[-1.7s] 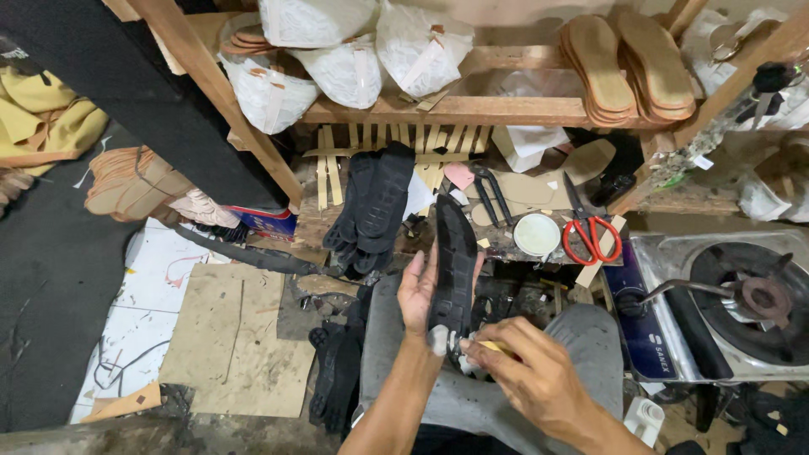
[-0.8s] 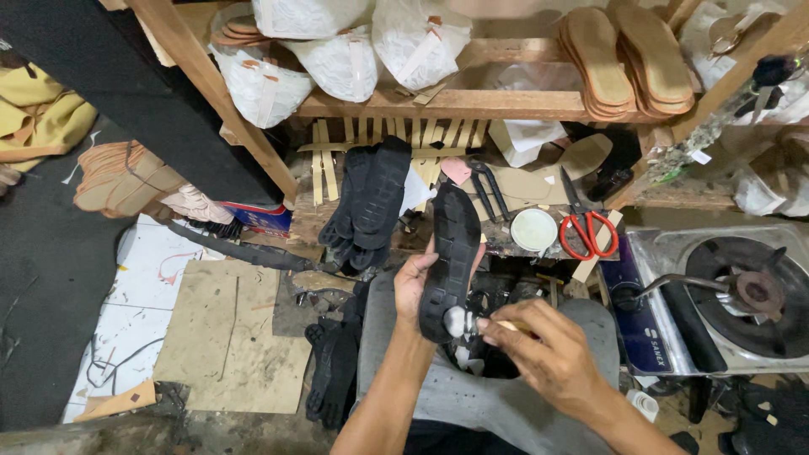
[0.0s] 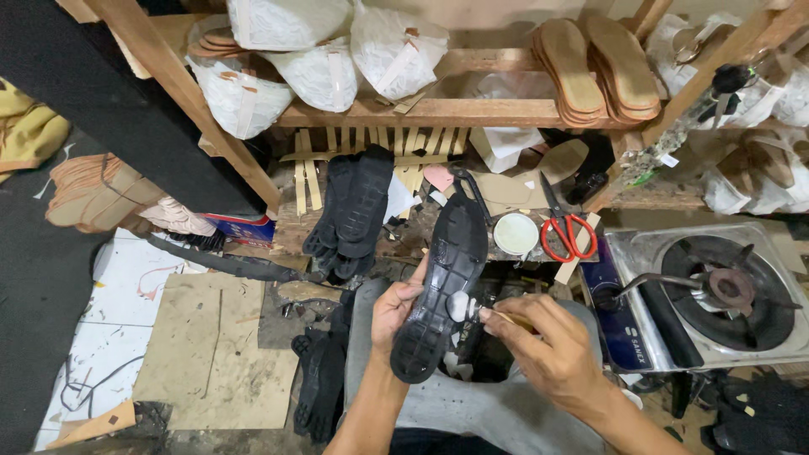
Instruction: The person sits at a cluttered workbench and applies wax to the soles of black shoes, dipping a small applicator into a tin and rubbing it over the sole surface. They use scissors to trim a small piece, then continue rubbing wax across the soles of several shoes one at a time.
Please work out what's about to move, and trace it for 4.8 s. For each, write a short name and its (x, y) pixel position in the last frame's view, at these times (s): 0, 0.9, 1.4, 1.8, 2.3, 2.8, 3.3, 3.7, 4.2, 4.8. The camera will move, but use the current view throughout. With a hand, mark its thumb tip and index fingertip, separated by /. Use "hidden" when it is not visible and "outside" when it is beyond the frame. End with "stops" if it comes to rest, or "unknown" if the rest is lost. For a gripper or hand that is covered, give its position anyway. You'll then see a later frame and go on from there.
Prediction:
small applicator with white pad and wooden handle: (487, 312) (487, 278) (494, 256) (475, 291) (502, 366) (586, 391) (574, 297) (548, 228) (540, 238) (533, 232)
black rubber shoe sole: (445, 286) (444, 306) (458, 325) (463, 331) (559, 340) outside hidden hidden hidden hidden
black rubber shoe sole: (367, 195) (367, 195) (367, 195) (367, 195) (367, 195) (367, 195) (367, 195) (368, 199) (341, 338) (419, 333)
left hand: (416, 287)/(442, 250) (412, 280)/(450, 255) (423, 305)/(449, 271) (428, 309)/(453, 275) (470, 309)/(495, 301) outside/(642, 436) (367, 260)/(363, 241) (376, 226)/(361, 202) (288, 285)/(314, 265) (397, 302)/(413, 296)
right hand: (501, 321)/(495, 305) (489, 308)/(487, 295) (508, 275)/(504, 258) (491, 302)/(486, 282) (510, 384)/(515, 369) (591, 412)/(597, 394) (576, 301)/(575, 290) (541, 223)/(547, 214) (536, 239)/(534, 230) (531, 235)/(531, 225)

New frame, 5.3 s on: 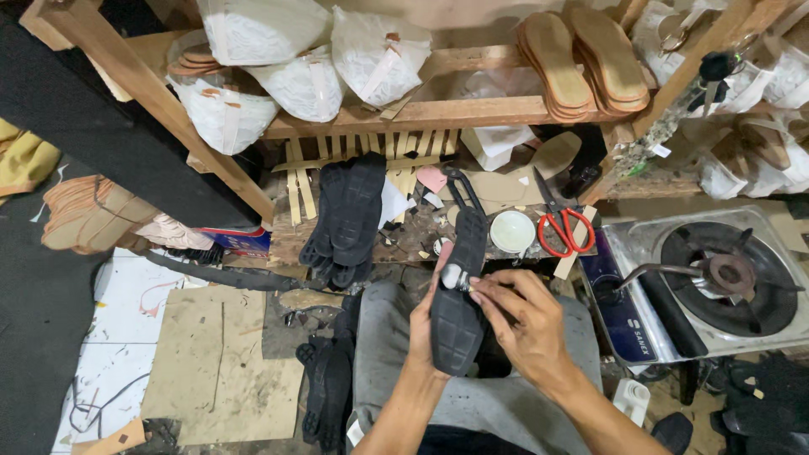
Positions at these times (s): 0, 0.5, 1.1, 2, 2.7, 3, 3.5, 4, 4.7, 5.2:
small applicator with white pad and wooden handle: (470, 283) (455, 330) (457, 330) (484, 317) (470, 342) (523, 260) (525, 242) (493, 274) (461, 323) (500, 263)
black rubber shoe sole: (460, 293) (454, 285) (444, 277) (437, 274) (437, 283) (434, 292) (409, 333) (441, 319) (450, 325) (453, 338)
left hand: (437, 276)/(450, 243) (436, 272)/(442, 238) (422, 256)/(430, 227) (413, 256)/(430, 223) (411, 264)/(433, 230) (401, 272)/(429, 242) (391, 299)/(411, 264) (390, 272)/(444, 244) (386, 276)/(454, 244) (387, 287)/(466, 259)
right hand: (476, 300)/(476, 283) (464, 344)/(458, 323) (467, 356)/(461, 336) (485, 339)/(485, 321) (480, 353)/(475, 336) (536, 275)/(537, 258) (525, 244)/(522, 238) (506, 291)/(504, 274) (470, 336)/(466, 314) (503, 293)/(503, 272)

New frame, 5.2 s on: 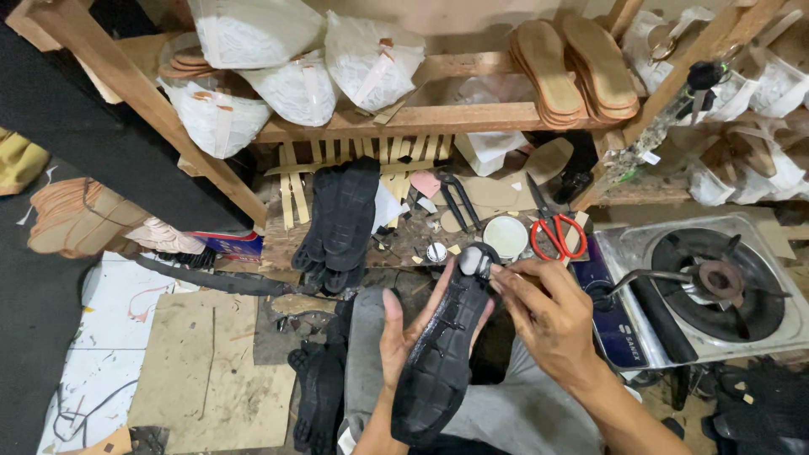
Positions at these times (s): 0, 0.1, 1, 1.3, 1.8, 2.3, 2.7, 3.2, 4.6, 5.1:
small applicator with white pad and wooden handle: (492, 268) (481, 287) (506, 274) (498, 296) (491, 301) (467, 375) (483, 308) (481, 340) (501, 266) (461, 376)
black rubber shoe sole: (445, 344) (443, 349) (419, 340) (425, 337) (433, 339) (412, 337) (434, 325) (429, 308) (460, 333) (472, 328)
left hand: (379, 292)/(458, 264) (376, 293)/(458, 262) (364, 298)/(443, 265) (363, 296)/(446, 266) (364, 296)/(444, 274) (370, 288)/(437, 271) (402, 292)/(446, 262) (411, 281)/(453, 250) (417, 310)/(458, 266) (415, 301)/(446, 264)
right hand: (495, 298)/(494, 278) (491, 301)/(490, 282) (515, 289)/(514, 270) (507, 308)/(503, 288) (498, 329)/(495, 309) (473, 381)/(472, 365) (491, 329)/(490, 312) (486, 356)/(490, 341) (511, 287)/(510, 272) (474, 381)/(469, 362)

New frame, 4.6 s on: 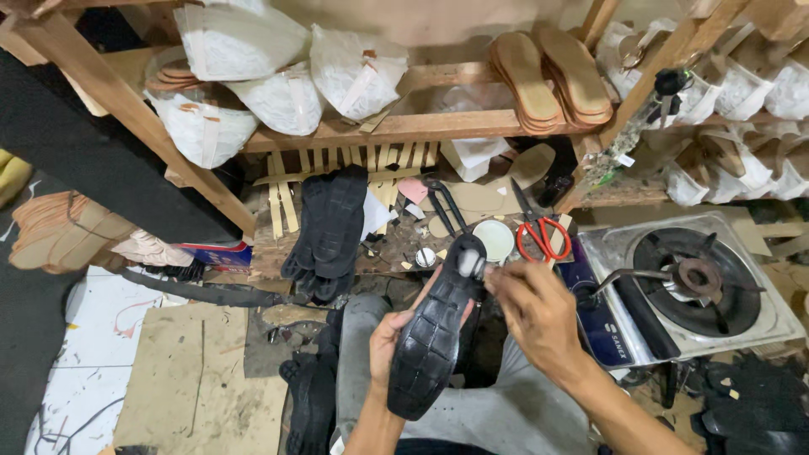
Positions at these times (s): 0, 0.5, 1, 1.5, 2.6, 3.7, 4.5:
small applicator with white pad and wooden handle: (487, 269) (450, 378) (480, 400) (560, 396) (506, 243) (452, 305) (450, 316)
black rubber shoe sole: (435, 326) (450, 324) (576, 334) outside hidden hidden hidden
black rubber shoe sole: (339, 220) (339, 220) (339, 220) (339, 220) (322, 217) (440, 300) (440, 288)
left hand: (405, 314)/(445, 270) (403, 306)/(434, 269) (464, 309)/(498, 296) (608, 435)/(616, 416) (335, 231)/(279, 200) (419, 282)/(434, 251) (419, 271)/(431, 238)
right hand: (497, 289)/(496, 275) (462, 383)/(457, 364) (485, 421)/(491, 405) (562, 416)/(579, 402) (501, 245)/(501, 237) (458, 320)/(457, 302) (454, 348)/(451, 327)

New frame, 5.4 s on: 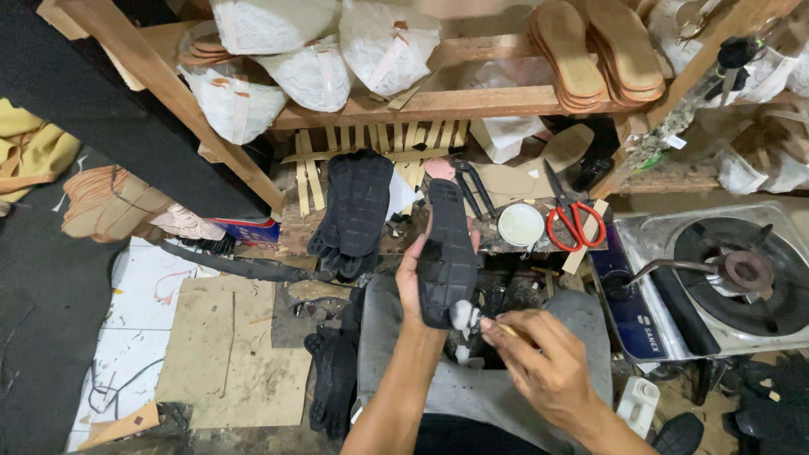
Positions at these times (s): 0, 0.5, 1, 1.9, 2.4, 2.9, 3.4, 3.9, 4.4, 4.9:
small applicator with white pad and wooden handle: (485, 324) (478, 334) (510, 292) (536, 235) (488, 286) (469, 323) (498, 269) (496, 274) (515, 250) (512, 242)
black rubber shoe sole: (447, 254) (452, 255) (459, 261) (420, 327) (456, 303) (460, 305) (464, 321) (460, 329) (455, 327) (461, 324)
left hand: (423, 238)/(442, 207) (423, 239)/(450, 205) (433, 245)/(474, 213) (402, 303)/(422, 255) (418, 253)/(459, 229) (410, 251)/(464, 222) (414, 260)/(480, 238) (412, 269)/(482, 250) (398, 277)/(471, 252) (393, 279)/(466, 252)
right hand: (490, 341)/(484, 321) (489, 338)/(490, 320) (511, 322)/(510, 302) (534, 235)/(533, 228) (499, 303)/(498, 285) (477, 331)/(477, 314) (502, 301)/(501, 282) (509, 285)/(507, 264) (519, 265)/(520, 247) (519, 271)/(519, 250)

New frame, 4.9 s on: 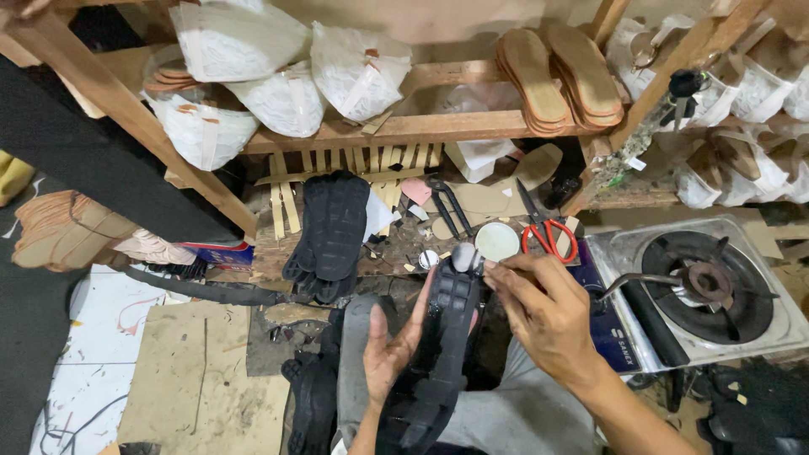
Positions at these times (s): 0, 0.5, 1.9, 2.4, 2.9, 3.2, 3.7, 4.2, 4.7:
small applicator with white pad and wooden handle: (485, 264) (484, 313) (470, 341) (448, 376) (453, 339) (427, 383) (491, 272) (457, 338) (434, 368)
black rubber shoe sole: (437, 350) (421, 352) (422, 320) (419, 294) (431, 305) (432, 307) (429, 332) (418, 321) (427, 308)
left hand: (369, 305)/(442, 274) (360, 301)/(431, 271) (390, 313)/(428, 263) (388, 286)/(415, 240) (391, 276)/(434, 248) (390, 278)/(435, 251) (381, 301)/(445, 278) (370, 290)/(434, 264) (383, 277)/(434, 252)
right hand: (493, 293)/(493, 273) (492, 319)/(492, 303) (479, 358)/(475, 339) (458, 395)/(454, 377) (460, 356)/(451, 341) (448, 390)/(430, 371) (492, 299)/(491, 282) (460, 354)/(461, 344) (448, 382)/(431, 364)

